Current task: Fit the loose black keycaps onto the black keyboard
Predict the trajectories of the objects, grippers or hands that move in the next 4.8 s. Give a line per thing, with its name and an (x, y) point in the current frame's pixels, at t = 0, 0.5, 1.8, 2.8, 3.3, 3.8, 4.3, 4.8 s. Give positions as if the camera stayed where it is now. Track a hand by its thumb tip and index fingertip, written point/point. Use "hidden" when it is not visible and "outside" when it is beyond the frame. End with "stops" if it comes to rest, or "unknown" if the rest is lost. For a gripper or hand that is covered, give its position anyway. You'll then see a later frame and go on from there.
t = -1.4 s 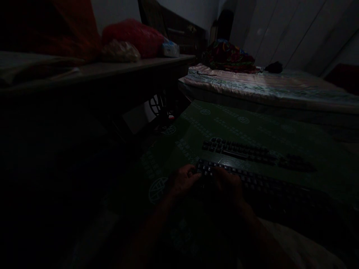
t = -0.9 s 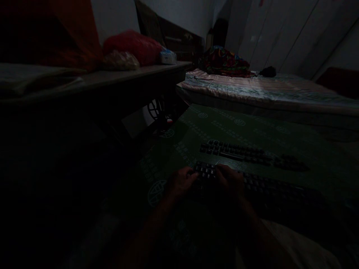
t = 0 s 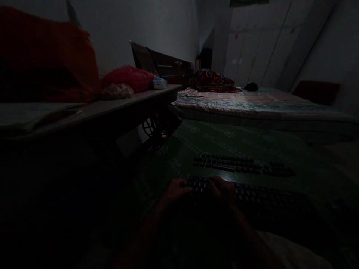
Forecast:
black keycap: hidden hidden (203, 154) (202, 151) (195, 149) (196, 180) (202, 186) (188, 178)
left hand: (191, 189)/(188, 191) (191, 188)/(188, 189) (191, 163)/(187, 166) (206, 152)/(204, 152) (199, 149)/(196, 151) (197, 184)/(195, 181) (202, 187)/(199, 183) (189, 177)/(188, 175)
right hand: (211, 181)/(206, 182) (211, 181)/(206, 183) (212, 179)/(207, 180) (212, 181)/(206, 186) (212, 181)/(205, 183) (203, 192)/(196, 189) (203, 193)/(199, 192) (203, 192)/(200, 190)

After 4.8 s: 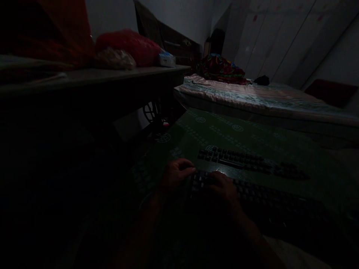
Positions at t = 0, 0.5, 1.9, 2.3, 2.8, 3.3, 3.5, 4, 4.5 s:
left hand: (195, 170)/(193, 168) (202, 193)/(199, 168) (202, 191)/(201, 169) (200, 192)/(200, 169) (203, 191)/(200, 167) (205, 190)/(201, 168) (205, 191)/(201, 168) (203, 183)/(200, 168) (202, 183)/(201, 168)
right hand: (208, 187)/(204, 185) (207, 191)/(204, 192) (204, 191)/(199, 190) (202, 190)/(198, 190) (217, 183)/(213, 183) (225, 176)/(222, 176) stops

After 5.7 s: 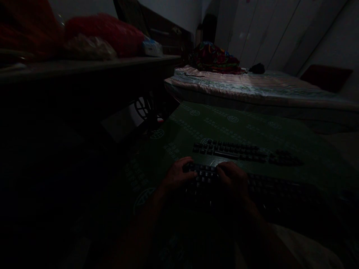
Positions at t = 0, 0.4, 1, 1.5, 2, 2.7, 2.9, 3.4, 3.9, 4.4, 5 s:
left hand: (196, 174)/(194, 162) (195, 172)/(194, 161) (193, 168)/(195, 164) (193, 168)/(195, 165) (195, 169)/(196, 166) (195, 170)/(195, 165) (195, 170)/(195, 165) (194, 170)/(195, 165) stops

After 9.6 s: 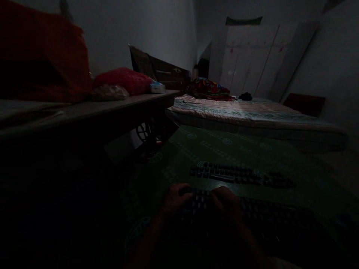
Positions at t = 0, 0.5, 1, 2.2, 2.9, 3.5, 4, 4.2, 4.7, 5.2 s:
black keycap: hidden hidden hidden hidden hidden (208, 163) (207, 165) (205, 180) (205, 198) (204, 200)
right hand: (213, 194)/(211, 198) (212, 194)/(210, 198) (213, 194)/(211, 197) (213, 195)/(212, 198) (216, 171)/(216, 174) (211, 165)/(210, 166) (208, 164)/(207, 164) (206, 184)/(205, 183) (207, 216)/(203, 211) (206, 217)/(203, 211)

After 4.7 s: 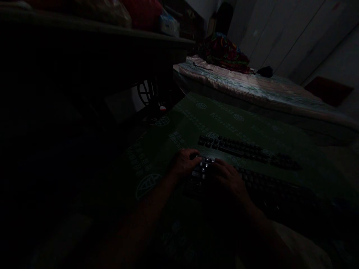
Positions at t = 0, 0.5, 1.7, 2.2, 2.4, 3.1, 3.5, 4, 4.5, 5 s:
left hand: (200, 158)/(200, 155) (202, 158)/(201, 155) (201, 158)/(199, 154) (200, 157)/(198, 153) (200, 157)/(198, 153) (200, 156)/(198, 152) (199, 156)/(197, 153) (197, 155)/(196, 152) (200, 156)/(197, 153) (206, 174)/(202, 150)
right hand: (213, 179)/(208, 175) (213, 180)/(209, 175) (208, 177)/(205, 177) (205, 176)/(202, 177) (204, 176)/(200, 177) (202, 176)/(201, 176) (207, 176)/(204, 177) (205, 176)/(203, 176) (215, 174)/(213, 178) (228, 169)/(223, 169)

